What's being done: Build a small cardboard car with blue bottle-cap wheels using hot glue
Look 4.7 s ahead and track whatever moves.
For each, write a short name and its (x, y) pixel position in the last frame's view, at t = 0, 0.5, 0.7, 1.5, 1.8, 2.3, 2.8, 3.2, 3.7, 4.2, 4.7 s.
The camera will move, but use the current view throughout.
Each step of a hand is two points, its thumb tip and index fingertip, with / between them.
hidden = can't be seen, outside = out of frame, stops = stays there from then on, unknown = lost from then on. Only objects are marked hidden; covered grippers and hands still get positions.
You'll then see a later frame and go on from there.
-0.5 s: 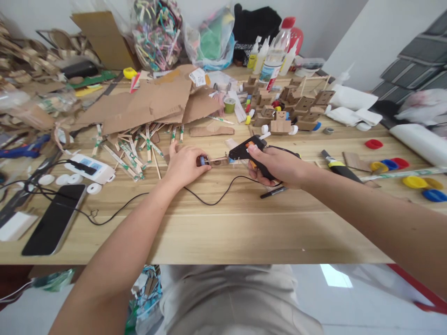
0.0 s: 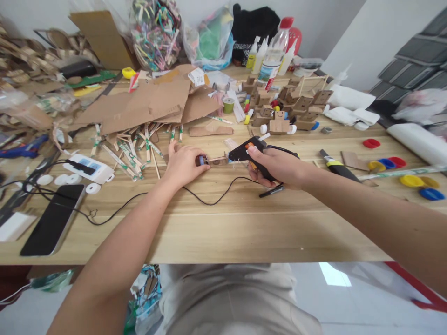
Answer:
small rectangular cardboard panel: hidden hidden (174, 156) (212, 153) (215, 156) (213, 156) (215, 155) (217, 156) (219, 156) (217, 156) (214, 155)
black hot glue gun: (249, 153) (259, 192) (244, 210) (248, 205) (245, 205) (244, 207) (252, 206) stops
left hand: (206, 165)/(207, 163) (198, 164)/(197, 137) (175, 151)/(174, 135) (216, 160)/(215, 148) (216, 163)/(217, 151) (215, 163)/(216, 153) (215, 164)/(213, 144) (215, 168)/(211, 143) (213, 169)/(210, 151) (210, 164)/(212, 155) (208, 162)/(207, 156)
right hand: (239, 147)/(249, 166) (251, 168)/(258, 211) (235, 192)/(252, 224) (240, 207)/(254, 219) (245, 208)/(243, 206) (241, 211)/(243, 201) (224, 163)/(220, 157) (221, 162)/(209, 156) (222, 162)/(211, 157) (221, 162)/(211, 158) (224, 161)/(210, 153)

